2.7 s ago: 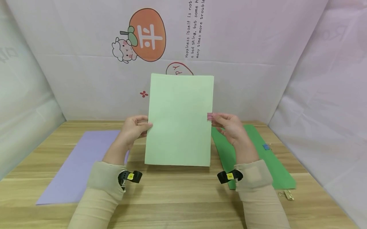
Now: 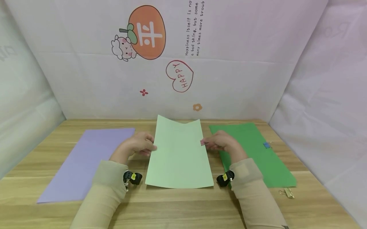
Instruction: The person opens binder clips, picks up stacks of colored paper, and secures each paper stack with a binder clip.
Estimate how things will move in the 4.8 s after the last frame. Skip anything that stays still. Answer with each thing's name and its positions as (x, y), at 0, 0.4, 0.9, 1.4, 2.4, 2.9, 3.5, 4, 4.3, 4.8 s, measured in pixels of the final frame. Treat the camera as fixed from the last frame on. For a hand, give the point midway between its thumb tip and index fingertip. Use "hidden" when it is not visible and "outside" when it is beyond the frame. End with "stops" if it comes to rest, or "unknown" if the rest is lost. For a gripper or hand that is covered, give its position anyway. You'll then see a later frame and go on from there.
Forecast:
purple paper stack: (87, 162) (87, 162) (87, 162) (87, 162) (87, 162) (87, 162) (98, 162) (97, 162) (99, 161) (102, 161)
left hand: (158, 147) (157, 149) (156, 150) (156, 151) (139, 150) (126, 157) (123, 164) (124, 164) unknown
right hand: (206, 142) (206, 143) (208, 143) (209, 141) (249, 140) (282, 155) (290, 182) (292, 191) (292, 191) (289, 185)

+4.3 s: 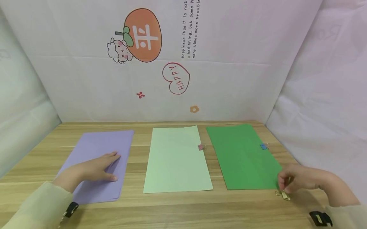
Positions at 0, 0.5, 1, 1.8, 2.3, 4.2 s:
purple paper stack: (94, 165) (96, 164) (99, 162) (105, 160) (107, 160) hidden
pale yellow binder clip: (284, 195) (283, 191) (266, 172) (247, 157) (234, 147) (220, 139)
right hand: (289, 192) (285, 185) (267, 166) (251, 154) (238, 145) (225, 139)

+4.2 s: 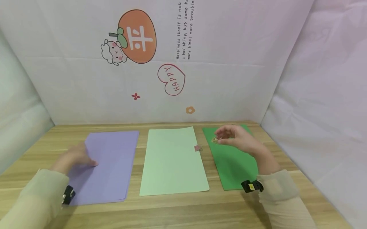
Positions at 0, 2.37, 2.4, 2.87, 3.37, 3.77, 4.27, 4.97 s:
purple paper stack: hidden (103, 165) (103, 165) (102, 157) (99, 140) (107, 134) (122, 130) (148, 123)
pale yellow binder clip: (216, 140) (222, 136) (222, 136) (222, 133) (223, 126) (221, 121) (212, 119) (201, 116)
right hand: (221, 139) (226, 135) (226, 135) (227, 132) (228, 126) (227, 119) (219, 120) (207, 117)

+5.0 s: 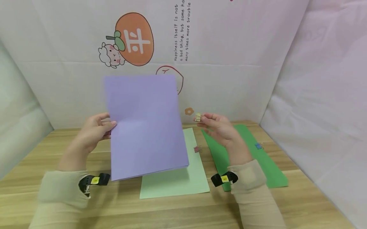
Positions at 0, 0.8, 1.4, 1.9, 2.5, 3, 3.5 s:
purple paper stack: (146, 125) (159, 128) (160, 129) (162, 129) (161, 130) (156, 132) (139, 133)
pale yellow binder clip: (198, 118) (199, 123) (197, 124) (195, 125) (194, 125) (190, 128) (175, 126)
left hand: (117, 118) (131, 121) (132, 121) (136, 123) (135, 124) (129, 127) (110, 126)
right hand: (204, 119) (205, 122) (205, 124) (202, 124) (200, 124) (197, 127) (182, 127)

